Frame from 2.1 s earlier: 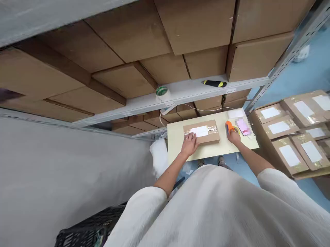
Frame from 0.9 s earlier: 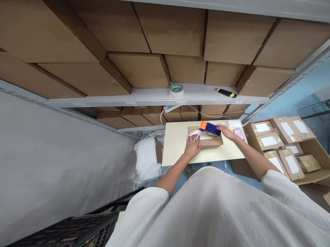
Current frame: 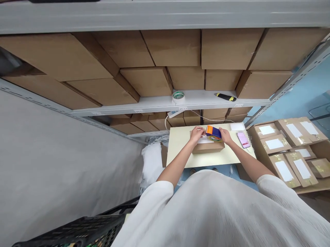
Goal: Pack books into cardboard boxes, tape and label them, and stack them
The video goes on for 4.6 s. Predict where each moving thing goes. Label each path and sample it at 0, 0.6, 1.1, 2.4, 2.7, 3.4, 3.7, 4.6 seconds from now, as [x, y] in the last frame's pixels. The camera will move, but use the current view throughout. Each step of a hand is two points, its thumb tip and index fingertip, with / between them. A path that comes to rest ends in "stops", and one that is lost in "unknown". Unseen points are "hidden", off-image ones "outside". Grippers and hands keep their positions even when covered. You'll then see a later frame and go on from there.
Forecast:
orange and blue tape dispenser: [213, 132] [208, 133] [207, 135] [204, 136] [204, 135] [216, 133] [234, 133] [238, 135]
left hand: [205, 129]/[203, 129] [198, 132]/[192, 130] [187, 138]/[180, 136] [191, 140]/[189, 139] [189, 143]/[190, 138] [196, 145]/[194, 132] stops
right hand: [219, 126]/[222, 134] [212, 125]/[218, 132] [211, 127]/[216, 134] [213, 138]/[210, 133] [212, 138]/[210, 133] [225, 137]/[222, 132] [243, 137]/[240, 133] [246, 139]/[244, 135]

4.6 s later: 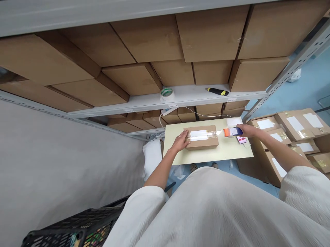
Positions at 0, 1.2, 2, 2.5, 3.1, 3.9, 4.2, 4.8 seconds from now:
orange and blue tape dispenser: [233, 132] [224, 119] [190, 92] stops
left hand: [190, 142]/[189, 130] [190, 142]/[191, 132] [191, 144]/[192, 134] [191, 144]/[192, 135] [191, 142]/[192, 132] [227, 132]/[228, 129] [225, 128]/[225, 126] [225, 129]/[225, 127]
right hand: [241, 136]/[239, 132] [227, 117]/[227, 121] [195, 96]/[195, 92] [205, 104]/[203, 101] [238, 126]/[235, 126] [236, 124]/[235, 125] [229, 122]/[230, 121] [229, 124]/[231, 122]

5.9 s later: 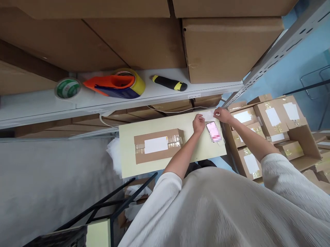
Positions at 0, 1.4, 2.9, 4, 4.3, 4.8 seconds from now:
white shipping label: [207, 115] [191, 119] [153, 148] [159, 145] [158, 146] [161, 145]
left hand: [204, 119]/[203, 116] [185, 120]/[181, 116] [144, 155]/[140, 150] [148, 152]/[149, 146] [149, 156]/[155, 146] [152, 157]/[148, 144]
right hand: [213, 115]/[214, 116] [220, 115]/[218, 112] [163, 147]/[167, 140] [169, 144]/[169, 135] [161, 151]/[163, 142] [168, 152]/[176, 137]

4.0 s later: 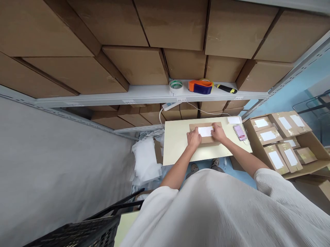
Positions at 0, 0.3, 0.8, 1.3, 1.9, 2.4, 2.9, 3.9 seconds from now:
small taped cardboard box: [206, 134] [206, 134] [206, 134] [208, 133] [243, 137] [288, 157] [318, 158] [309, 147]
white shipping label: [205, 131] [205, 131] [206, 132] [207, 132] [242, 134] [286, 153] [317, 155] [307, 146]
left hand: [198, 134]/[198, 131] [200, 136]/[203, 131] [200, 140]/[196, 131] [199, 141]/[196, 131] [230, 142]/[228, 131] [271, 156]/[274, 144] [301, 151]/[306, 141] [293, 139]/[298, 137]
right hand: [213, 130]/[212, 125] [208, 135]/[207, 130] [211, 137]/[215, 128] [220, 138]/[225, 130] [255, 150]/[259, 140] [292, 174]/[305, 167] [319, 174]/outside [310, 163]/[319, 160]

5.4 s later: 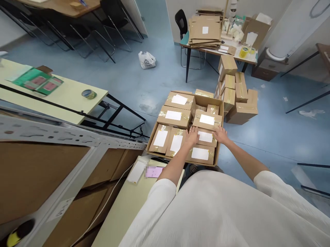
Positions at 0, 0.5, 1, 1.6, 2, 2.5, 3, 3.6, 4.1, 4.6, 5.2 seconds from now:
left hand: [198, 135]/[197, 127] [194, 145]/[192, 136] [189, 168]/[183, 160] outside/[158, 242] outside outside outside outside outside outside unknown
right hand: [212, 132]/[213, 129] [204, 141]/[204, 136] [196, 157]/[191, 151] [171, 226]/[163, 219] outside outside outside outside outside outside unknown

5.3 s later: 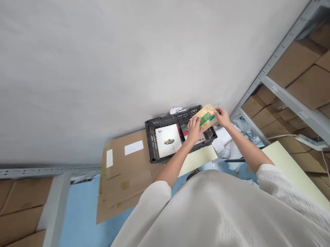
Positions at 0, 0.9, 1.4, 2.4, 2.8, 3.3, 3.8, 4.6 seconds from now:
small tan and green book: [206, 117] [274, 168] [277, 167] [272, 166] [271, 164] [271, 165] [276, 166] [268, 159]
left hand: [201, 126]/[202, 117] [264, 167]/[267, 164] [268, 163]/[270, 163] [267, 170]/[268, 167] [266, 166]/[267, 165] [263, 169]/[267, 165] [276, 173]/[277, 167] [262, 156]/[265, 154]
right hand: [214, 111]/[213, 111] [288, 176]/[289, 176] [287, 177]/[287, 177] [277, 176]/[276, 171] [270, 174]/[272, 171] [275, 170]/[275, 171] [282, 168]/[278, 170] [281, 168]/[272, 167]

